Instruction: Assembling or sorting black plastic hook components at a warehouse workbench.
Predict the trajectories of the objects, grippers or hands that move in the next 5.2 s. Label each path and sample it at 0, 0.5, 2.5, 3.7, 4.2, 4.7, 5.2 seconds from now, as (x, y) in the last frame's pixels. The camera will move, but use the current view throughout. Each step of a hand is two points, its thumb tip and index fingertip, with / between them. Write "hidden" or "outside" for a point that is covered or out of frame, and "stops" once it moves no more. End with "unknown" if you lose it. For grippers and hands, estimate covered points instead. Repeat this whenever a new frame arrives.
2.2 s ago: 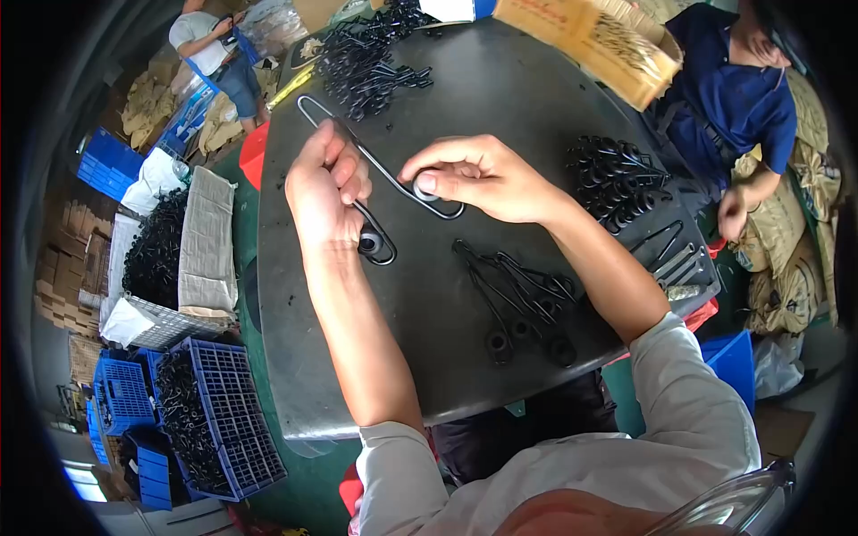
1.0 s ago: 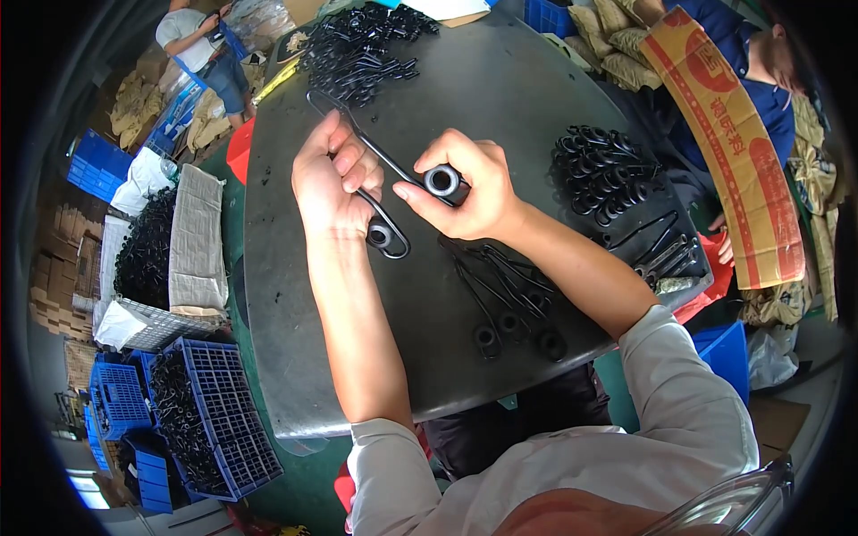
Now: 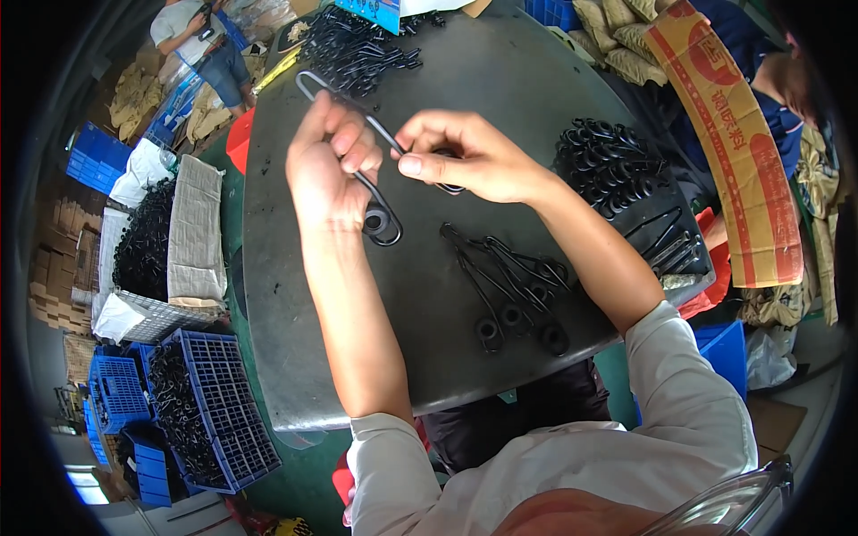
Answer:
black bent wire hook: (371, 137) (438, 82) (641, 231) stops
black rubber bushing: (446, 163) (486, 130) (632, 278) stops
left hand: (320, 93)/(329, 124) (420, 109)/(430, 134) unknown
right hand: (403, 158)/(407, 164) (462, 73)/(454, 109) (804, 383)/(824, 308) (694, 307)/(650, 290) (742, 278)/(699, 250) (820, 328)/(808, 297) (496, 379)/(440, 246)

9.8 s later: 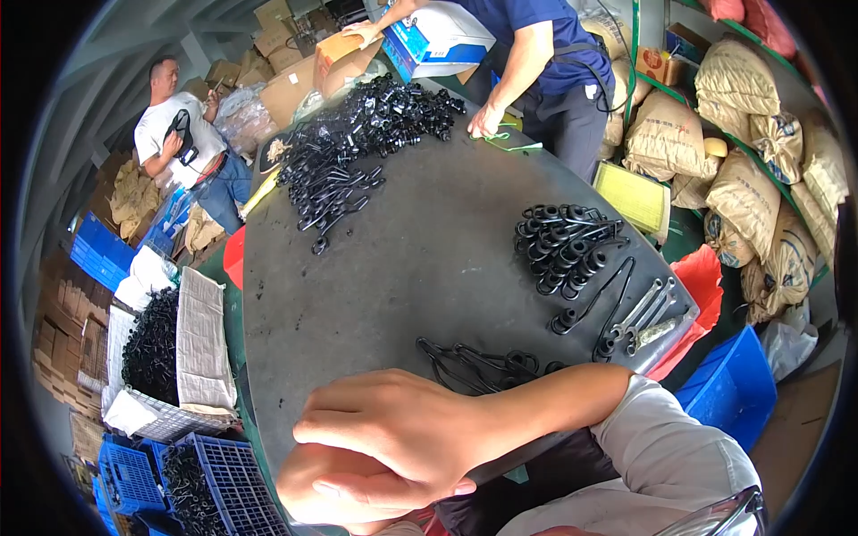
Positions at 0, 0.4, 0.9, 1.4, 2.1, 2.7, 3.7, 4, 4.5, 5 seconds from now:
bunch of black wire hooks: (483, 370) (483, 370) (479, 386) (496, 380) (489, 378) (471, 388) (403, 342) (341, 283) (354, 279) (296, 179)
left hand: (445, 457)/(445, 409) (380, 396)/(355, 358) (333, 374)/(301, 341) unknown
right hand: (341, 487)/(312, 433) (439, 356)/(435, 319) (472, 417)/(485, 350) (460, 372)/(462, 336) (456, 367)/(450, 346) (432, 365)/(435, 356) (392, 274)/(396, 295) (343, 205)/(343, 224) (370, 205)/(364, 223) (324, 134)/(316, 149)

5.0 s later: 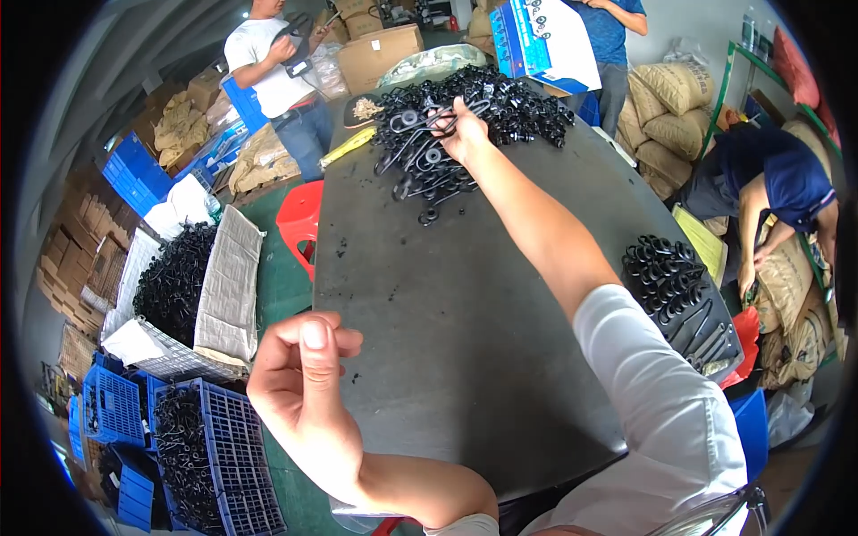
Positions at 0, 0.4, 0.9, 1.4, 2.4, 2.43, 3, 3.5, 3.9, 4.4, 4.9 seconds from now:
bunch of black wire hooks: (418, 138) (422, 167) (451, 155) hidden hidden hidden hidden hidden hidden hidden hidden
left hand: (315, 318)/(330, 321) (327, 304)/(338, 310) (329, 308)/(343, 313) (365, 292)/(383, 303) (561, 262)/(534, 278) (561, 261)/(534, 278) (534, 237)/(517, 261) (507, 321)/(497, 340) (521, 334)/(509, 349) (518, 330)/(505, 348) (505, 326)/(481, 355)
right hand: (455, 101)/(446, 114) (453, 143)/(451, 146) (433, 200)/(432, 197) (472, 360)/(473, 354) (491, 378)/(503, 378) (493, 378)/(505, 378) (502, 369)/(514, 370) (516, 360)/(527, 363) (523, 374)/(531, 373) stops

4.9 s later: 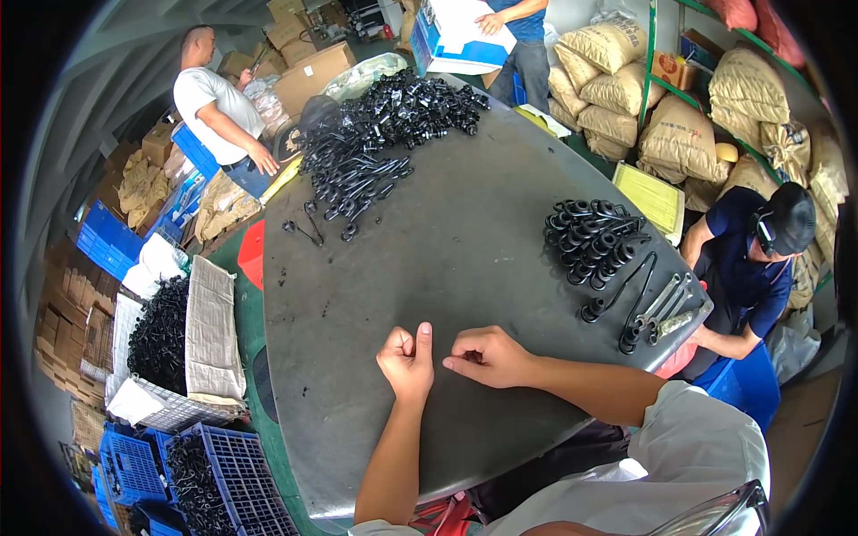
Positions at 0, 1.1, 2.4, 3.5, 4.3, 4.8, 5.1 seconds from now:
right hand: (449, 364)/(461, 363) (447, 368)/(464, 364) (435, 375)/(455, 369) (441, 383)/(453, 375) stops

